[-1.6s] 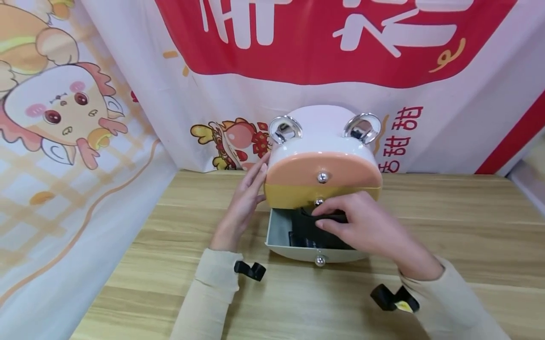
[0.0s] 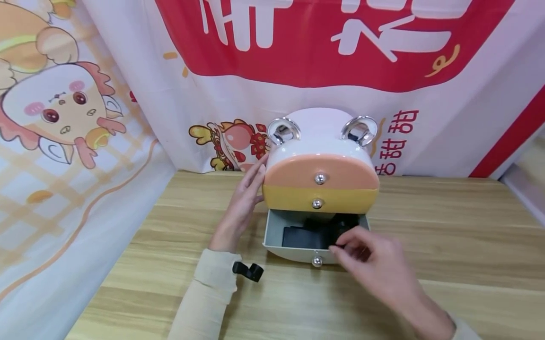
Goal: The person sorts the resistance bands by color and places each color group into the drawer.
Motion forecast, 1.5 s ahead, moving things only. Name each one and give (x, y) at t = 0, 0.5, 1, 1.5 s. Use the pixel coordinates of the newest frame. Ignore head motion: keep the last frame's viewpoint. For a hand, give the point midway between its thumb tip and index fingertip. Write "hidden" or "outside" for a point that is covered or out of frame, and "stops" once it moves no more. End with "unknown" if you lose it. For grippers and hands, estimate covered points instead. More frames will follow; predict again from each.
gray-green drawer: (317, 246) (318, 245) (317, 231) hidden
right hand: (329, 250) (310, 265) (311, 244) unknown

